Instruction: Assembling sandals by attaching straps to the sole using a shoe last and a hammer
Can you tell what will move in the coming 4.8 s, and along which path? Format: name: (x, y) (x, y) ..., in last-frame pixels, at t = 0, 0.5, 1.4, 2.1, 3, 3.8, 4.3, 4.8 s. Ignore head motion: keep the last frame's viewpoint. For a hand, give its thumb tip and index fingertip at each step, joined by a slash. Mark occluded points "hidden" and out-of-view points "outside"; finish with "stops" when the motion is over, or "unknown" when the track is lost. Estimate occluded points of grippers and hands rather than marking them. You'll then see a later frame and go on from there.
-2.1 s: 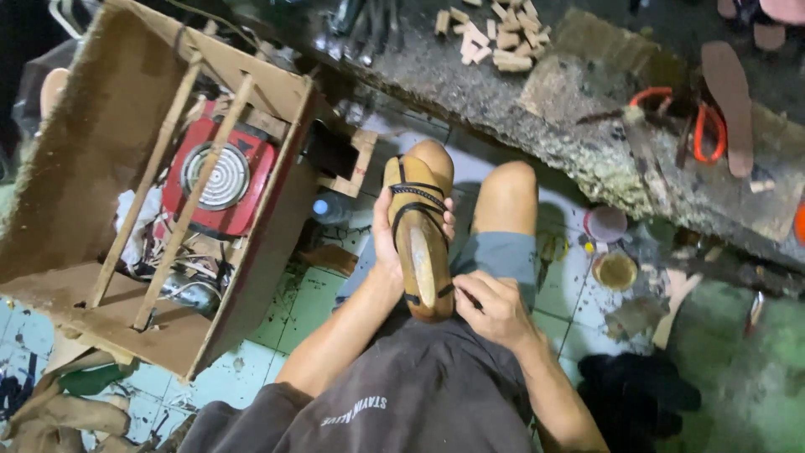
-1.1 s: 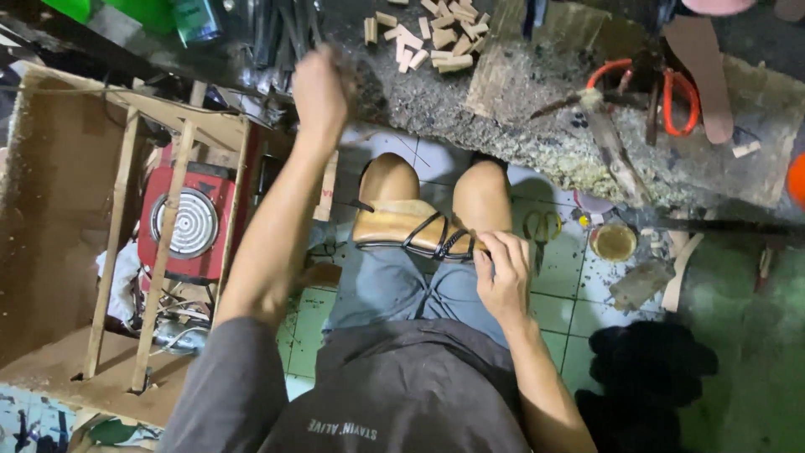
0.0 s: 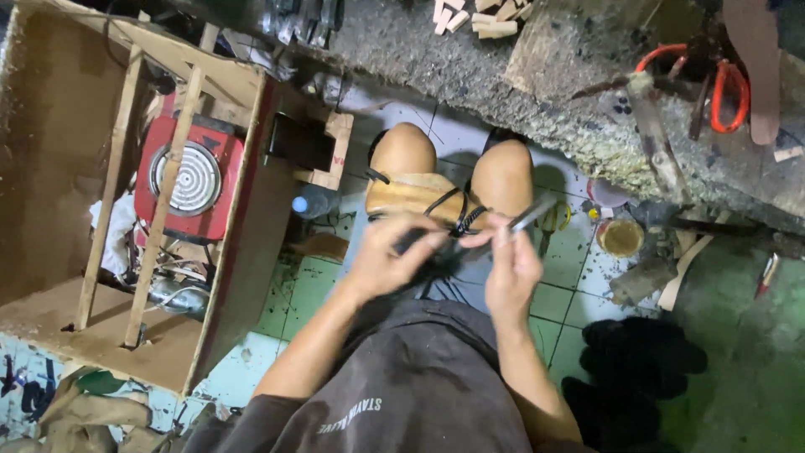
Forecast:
black-strapped sandal on wooden last: (430, 208) (450, 180) (464, 179) (469, 186) (474, 184) (466, 196) (457, 186) (455, 182)
metal shank strip: (518, 223) (457, 185) (468, 180) (464, 181) (465, 181) (458, 195) (454, 187) (451, 182)
wooden-handled hammer: (654, 130) (654, 130) (654, 130) (640, 309) (612, 229) (655, 139) (670, 143) (670, 143)
left hand: (440, 239)/(441, 221) (391, 156)/(412, 142) (431, 163)/(414, 136) (424, 165)/(401, 142) (426, 165)/(394, 145) (413, 177)/(384, 154) (408, 175)/(382, 148) (408, 168)/(371, 145)
right hand: (501, 231)/(481, 221) (466, 191)/(464, 179) (491, 188)/(499, 178) (602, 266)/(564, 269) (569, 254)/(549, 277) (626, 148)/(645, 165) outside (481, 31)/(483, 42)

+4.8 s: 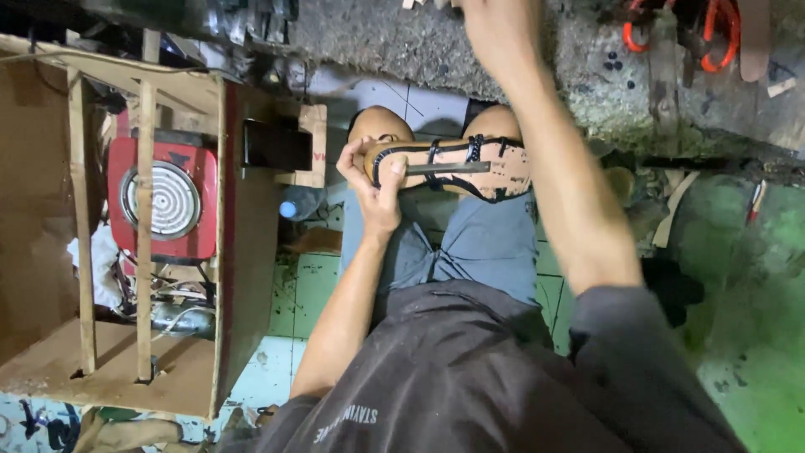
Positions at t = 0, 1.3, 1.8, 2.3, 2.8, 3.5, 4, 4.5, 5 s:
black-strapped sandal on wooden last: (449, 169) (456, 172) (468, 171) (468, 166) (471, 168) (466, 168) (480, 161) (484, 166) (465, 170)
metal shank strip: (445, 169) (460, 179) (462, 174) (463, 167) (460, 169) (451, 169) (469, 158) (470, 163) (458, 175)
pink sole piece: (755, 38) (755, 38) (755, 38) (755, 38) hidden hidden hidden hidden (582, 175)
left hand: (398, 162)/(354, 142) (458, 172)/(436, 162) (464, 169)/(424, 154) (455, 159)/(423, 146) (442, 170)/(446, 145) (451, 181)/(445, 145) (481, 165)/(430, 131) (428, 136)/(428, 133) (384, 159)/(413, 147)
right hand: (458, 3)/(462, 15) (468, 177)/(494, 176) unknown

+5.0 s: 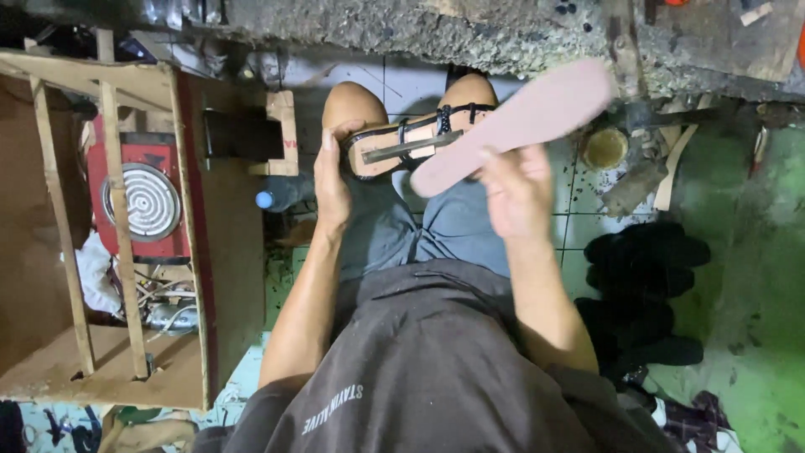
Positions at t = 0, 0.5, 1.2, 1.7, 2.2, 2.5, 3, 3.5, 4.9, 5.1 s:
black-strapped sandal on wooden last: (415, 141) (415, 132) (438, 130) (436, 128) (448, 171) (421, 212) (377, 219) (410, 210) (419, 176) (414, 172)
pink sole piece: (513, 126) (431, 152) (453, 133) (454, 131) (467, 174) (432, 227) (380, 243) (416, 208) (442, 204) (438, 191)
left hand: (328, 136)/(360, 123) (312, 148)/(351, 123) (373, 144)/(354, 125) (371, 141)/(357, 129) (379, 211)/(359, 187) (406, 191)/(411, 178) (386, 231)/(337, 202) (414, 247)/(386, 211) (427, 213)/(426, 159) (430, 204)/(419, 150)
right hand: (492, 145)/(508, 119) (406, 154)/(416, 155) (507, 129)/(509, 142) (499, 129)/(512, 147) (486, 145)/(514, 120) (422, 198)/(432, 170) (354, 221)/(353, 197) (432, 247)/(453, 203) (428, 205)/(456, 157) (429, 193)/(453, 155)

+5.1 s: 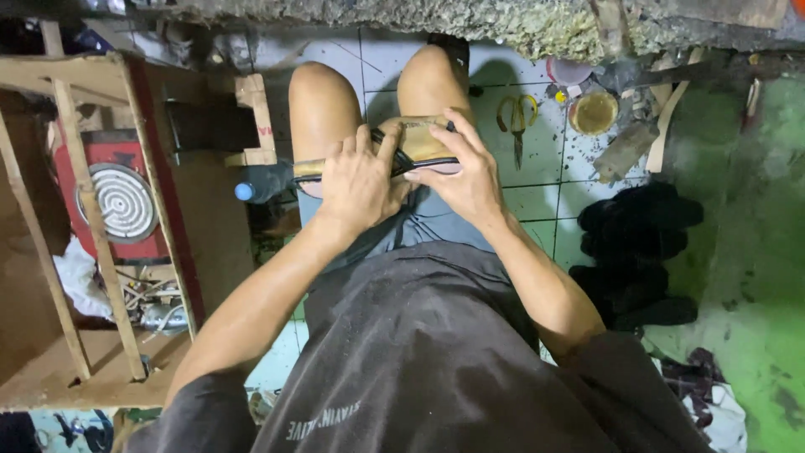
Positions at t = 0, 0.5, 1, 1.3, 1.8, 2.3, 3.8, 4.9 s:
black-strapped sandal on wooden last: (392, 154) (387, 144) (386, 145) (395, 156) (384, 158) (373, 159) (419, 149) (394, 203)
pink sole piece: (415, 174) (399, 161) (402, 155) (392, 156) (386, 186) (376, 187) (436, 158) (397, 211)
left hand: (412, 186)/(396, 130) (412, 178)/(388, 129) (414, 174)/(390, 129) (398, 160)/(370, 127) (373, 202)/(349, 152) (386, 194)/(365, 145) (440, 168)/(422, 120) (378, 185)/(371, 191)
right hand: (410, 175)/(432, 133) (422, 157)/(434, 114) (428, 152)/(431, 108) (386, 223)/(434, 138) (418, 187)/(393, 148) (389, 185)/(383, 142) (428, 151)/(467, 78) (393, 179)/(401, 154)

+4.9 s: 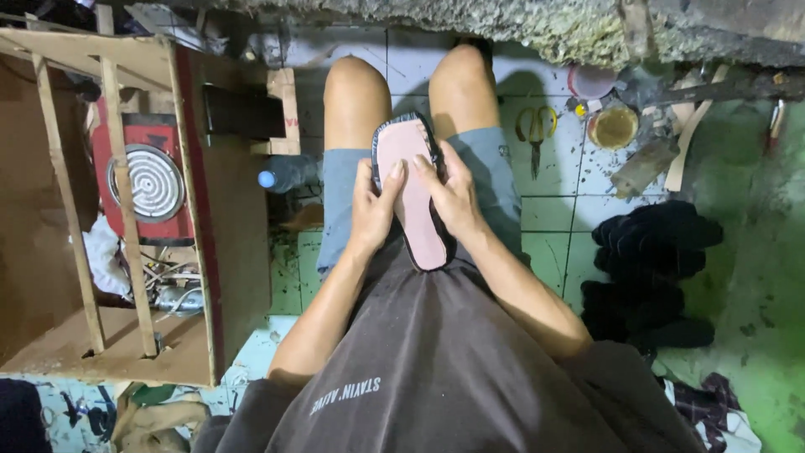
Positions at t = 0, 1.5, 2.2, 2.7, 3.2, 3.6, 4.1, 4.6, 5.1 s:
black-strapped sandal on wooden last: (410, 186) (405, 129) (406, 132) (399, 129) (402, 125) (398, 142) (423, 106) (417, 104) (425, 102)
wooden-handled hammer: (638, 29) (638, 29) (513, 103) (447, 141) (449, 150) (536, 151) (501, 139) (513, 115) (445, 120)
pink sole piece: (413, 194) (411, 154) (413, 146) (406, 144) (405, 137) (350, 168) (425, 112) stops
left hand: (396, 167)/(389, 174) (413, 162)/(381, 107) (403, 174)/(384, 113) (405, 164)/(378, 113) (404, 159)/(378, 115) (475, 155)/(481, 97) (370, 106)/(355, 102) (363, 98)/(350, 99) (366, 92)/(351, 94)
right hand: (411, 161)/(420, 140) (409, 157)/(412, 106) outside (454, 172)/(469, 170) (461, 171)/(474, 162) (530, 170)/(521, 172) (495, 156)/(501, 177) (494, 136)/(496, 149) (449, 144)/(468, 142)

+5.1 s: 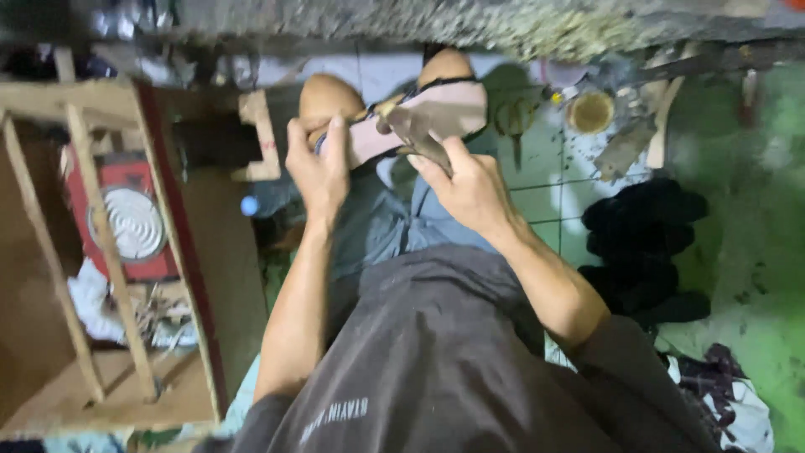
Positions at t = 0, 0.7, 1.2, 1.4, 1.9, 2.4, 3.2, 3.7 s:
black-strapped sandal on wooden last: (400, 118) (404, 101) (416, 113) (420, 141) (415, 209) (387, 214) (299, 213) (325, 211)
wooden-handled hammer: (421, 136) (509, 146) (546, 74) (559, 54) outside stops
pink sole piece: (396, 127) (409, 102) (421, 113) (453, 145) (413, 211) (372, 218) hidden hidden
left hand: (339, 115)/(325, 117) (342, 89)/(329, 100) (357, 109)/(344, 110) (451, 163)/(422, 124) (393, 159)/(407, 151) (329, 158)/(354, 172) (232, 182)/(258, 149) (352, 226)/(331, 181)
right hand: (428, 159)/(447, 155) (497, 169)/(497, 187) (532, 94)/(552, 110) (593, 2)/(619, 1) (432, 180)/(423, 160) (419, 216)/(402, 179) (347, 253)/(322, 197) (367, 258)/(354, 187)

